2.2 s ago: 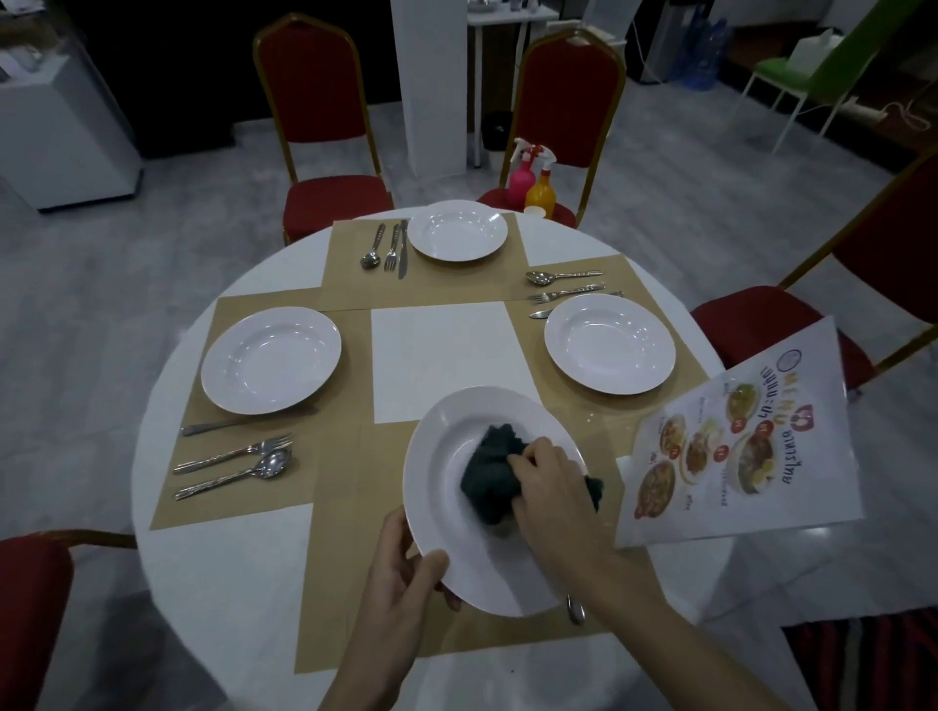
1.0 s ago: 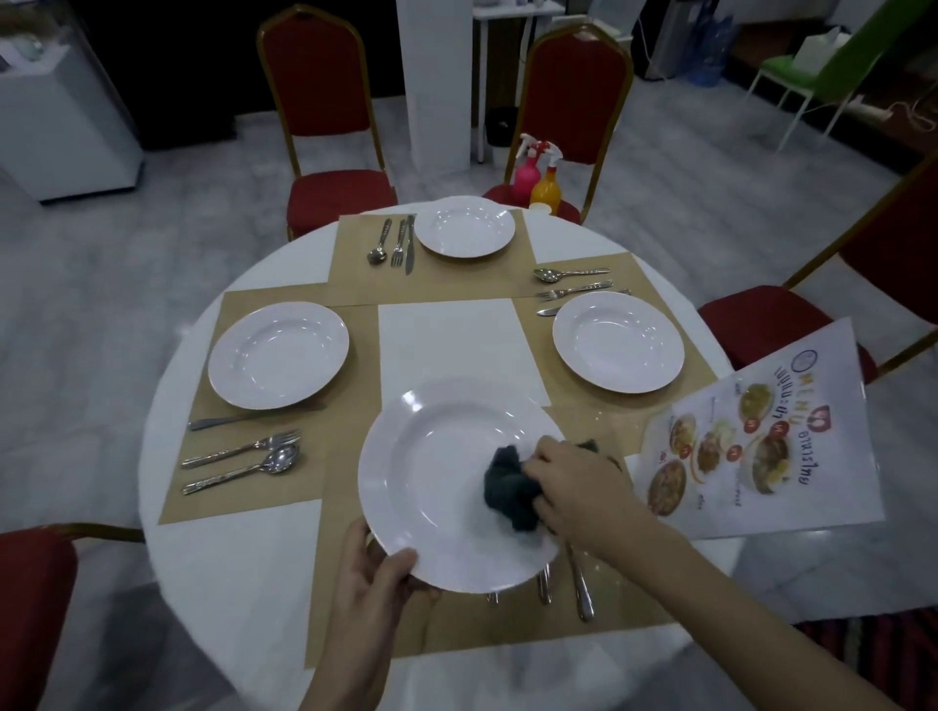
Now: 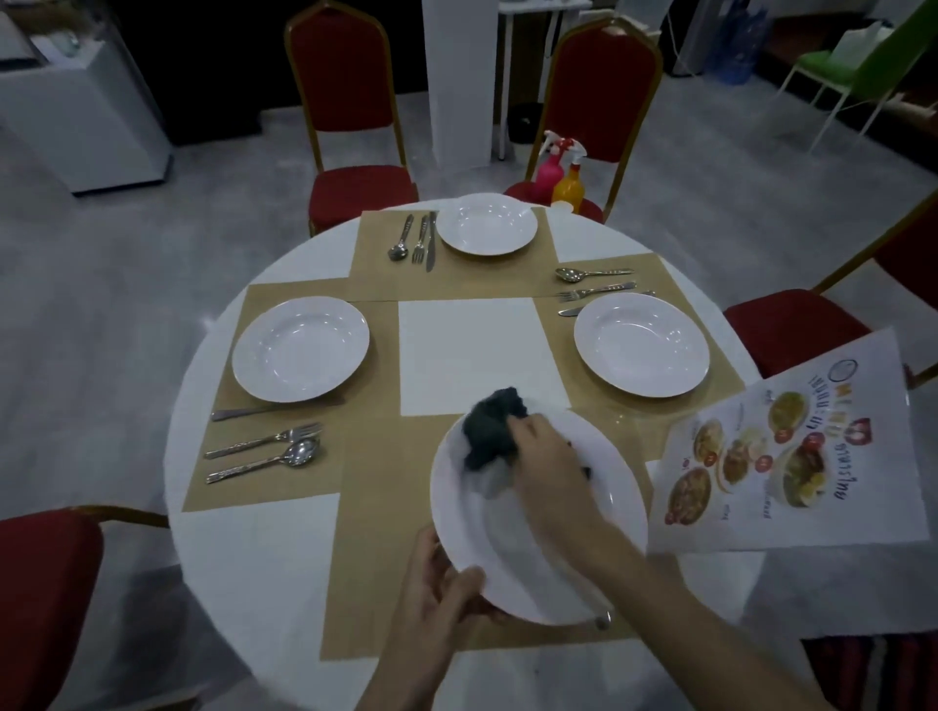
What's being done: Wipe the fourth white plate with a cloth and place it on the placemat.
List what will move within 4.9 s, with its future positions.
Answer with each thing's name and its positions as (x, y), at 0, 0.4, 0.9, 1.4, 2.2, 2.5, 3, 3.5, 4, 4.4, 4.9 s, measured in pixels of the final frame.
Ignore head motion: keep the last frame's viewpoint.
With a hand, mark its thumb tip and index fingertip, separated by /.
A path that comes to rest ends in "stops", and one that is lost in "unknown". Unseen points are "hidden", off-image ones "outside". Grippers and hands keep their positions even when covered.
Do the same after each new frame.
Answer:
white plate: (538, 512) (458, 489) (506, 490) (543, 530) (569, 509) (535, 493) (461, 433) (582, 479) (487, 497) (559, 529) (504, 522)
dark green cloth: (501, 430) (521, 504) (469, 521) (503, 460) (527, 404) (563, 410) (524, 494) (493, 446) (545, 431) (471, 488) (521, 512)
left hand: (483, 569)/(469, 523) (403, 556)/(402, 509) (449, 561)/(446, 509) (487, 589)/(475, 536) (494, 552)/(495, 505) (467, 544)/(468, 495) (422, 492)/(408, 455) (516, 529)/(496, 477) (438, 564)/(420, 518) (487, 585)/(472, 534) (444, 572)/(432, 529)
right hand: (520, 448)/(506, 433) (550, 528)/(518, 508) (486, 530)/(465, 514) (524, 465)/(510, 438) (544, 417)/(523, 387) (588, 442)/(571, 400) (548, 514)/(525, 488) (511, 444)/(490, 414) (575, 472)/(556, 452) (494, 497)/(478, 486) (543, 520)/(522, 499)

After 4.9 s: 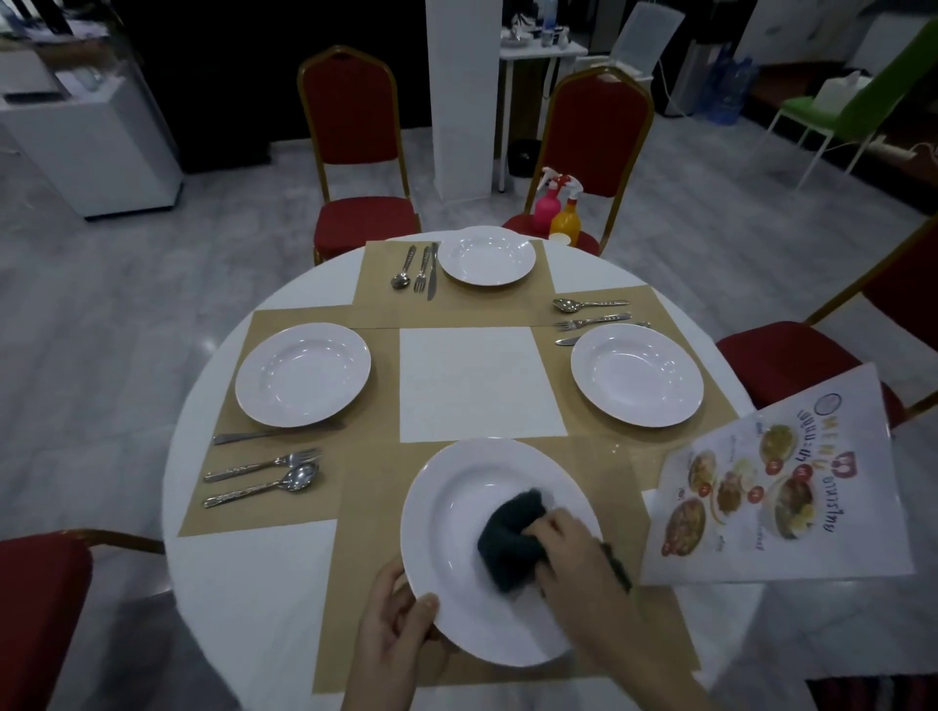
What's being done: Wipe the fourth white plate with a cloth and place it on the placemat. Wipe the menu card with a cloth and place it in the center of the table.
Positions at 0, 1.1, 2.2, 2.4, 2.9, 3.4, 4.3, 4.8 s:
white plate: (501, 551) (397, 547) (436, 533) stops
dark green cloth: (517, 541) (569, 574) (622, 570) (617, 552) (612, 534) (627, 489) (680, 525) (721, 466)
menu card in clear stand: (781, 487) (781, 487) (781, 487) (781, 487) (781, 487) (725, 465) (737, 461) (736, 449)
left hand: (441, 601)/(430, 557) (348, 609)/(341, 582) (644, 562)/(630, 533) (623, 537)/(619, 515) (617, 512)/(615, 503) (624, 499)/(620, 473) (674, 543)/(690, 499) (728, 513)/(749, 460)
right hand: (540, 549)/(518, 528) (562, 551)/(555, 539) (626, 576)/(636, 545) (622, 565)/(636, 528) (684, 562)/(700, 541) (697, 549)/(683, 535) (804, 527)/(886, 508) (832, 483)/(856, 478)

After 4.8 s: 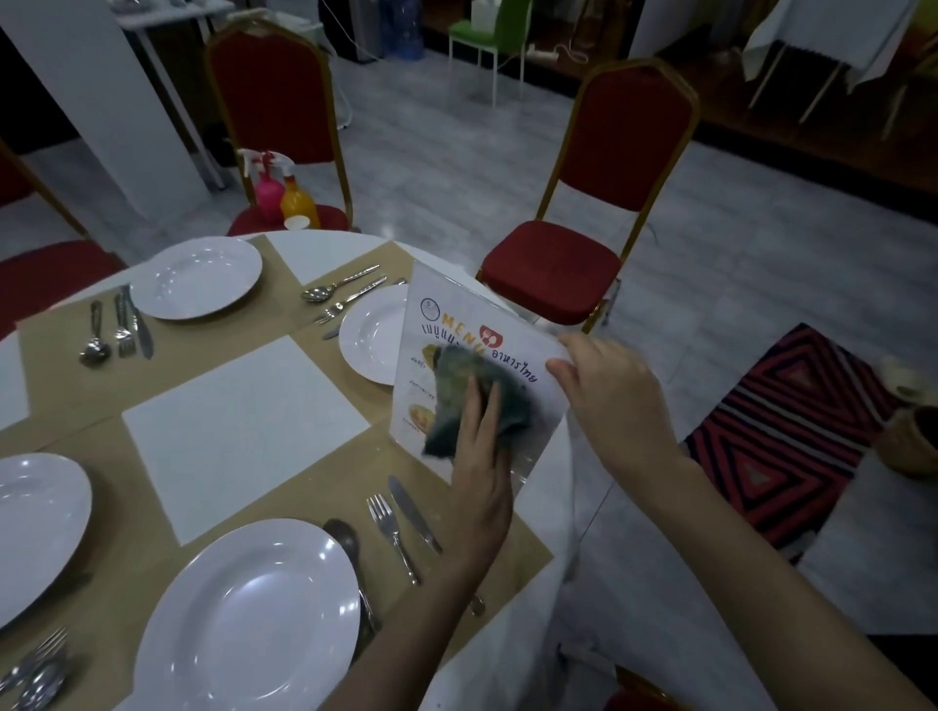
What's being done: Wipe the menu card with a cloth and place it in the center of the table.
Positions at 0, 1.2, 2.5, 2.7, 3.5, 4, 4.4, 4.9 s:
dark green cloth: (476, 399) (501, 407) (492, 439) (473, 475) (461, 434) (411, 418) (430, 478) (442, 564)
menu card in clear stand: (481, 377) (486, 374) (483, 377) (485, 374) (520, 364) (515, 412) (522, 431) (536, 465)
left hand: (500, 435)/(492, 382) (538, 445)/(537, 396) (526, 457)/(507, 410) (501, 480)/(478, 440) (469, 444)/(454, 402) (408, 411)/(411, 386) (432, 457)/(432, 436) (485, 503)/(489, 499)
right hand: (553, 368)/(565, 355) (573, 348)/(564, 325) (570, 353)/(559, 333) (578, 353)/(564, 329) (626, 338)/(614, 318) (598, 343)/(576, 327) (524, 374)/(523, 362) (535, 429)/(542, 404)

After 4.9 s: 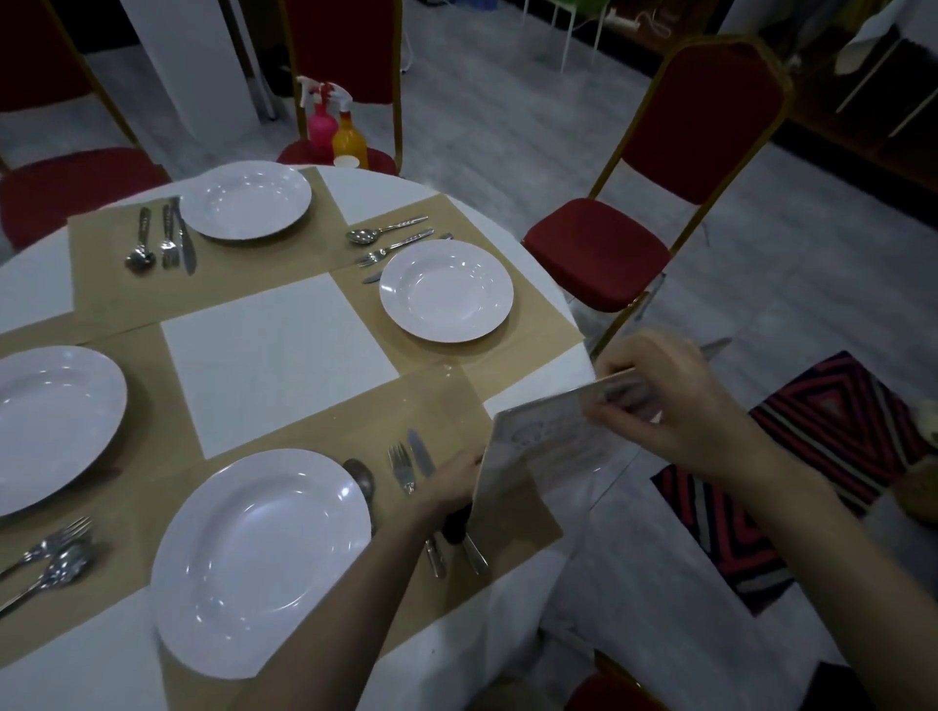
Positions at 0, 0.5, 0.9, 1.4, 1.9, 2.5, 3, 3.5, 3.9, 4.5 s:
dark green cloth: (457, 520) (454, 436) (462, 430) (459, 438) (355, 389) (207, 380) (180, 343) (184, 354) (166, 370) (411, 454)
menu card in clear stand: (575, 440) (559, 385) (575, 380) (570, 377) (466, 302) (297, 275) (238, 247) (229, 254) stops
left hand: (509, 470)/(512, 467) (446, 437)/(436, 415) (458, 436)/(451, 412) (464, 420)/(471, 413) (353, 357)/(356, 369) (219, 354)/(212, 353) (176, 317)/(170, 310) (178, 327)/(173, 320) (140, 354)/(143, 356) (387, 423)/(388, 406)
right hand: (587, 402)/(598, 379) (555, 337)/(587, 303) (614, 339)/(664, 271) (636, 398)/(630, 411) (551, 329)/(544, 338) (392, 295)/(385, 294) (328, 257)/(324, 259) (320, 261)/(316, 262) (337, 300)/(347, 297) (432, 431)/(428, 418)

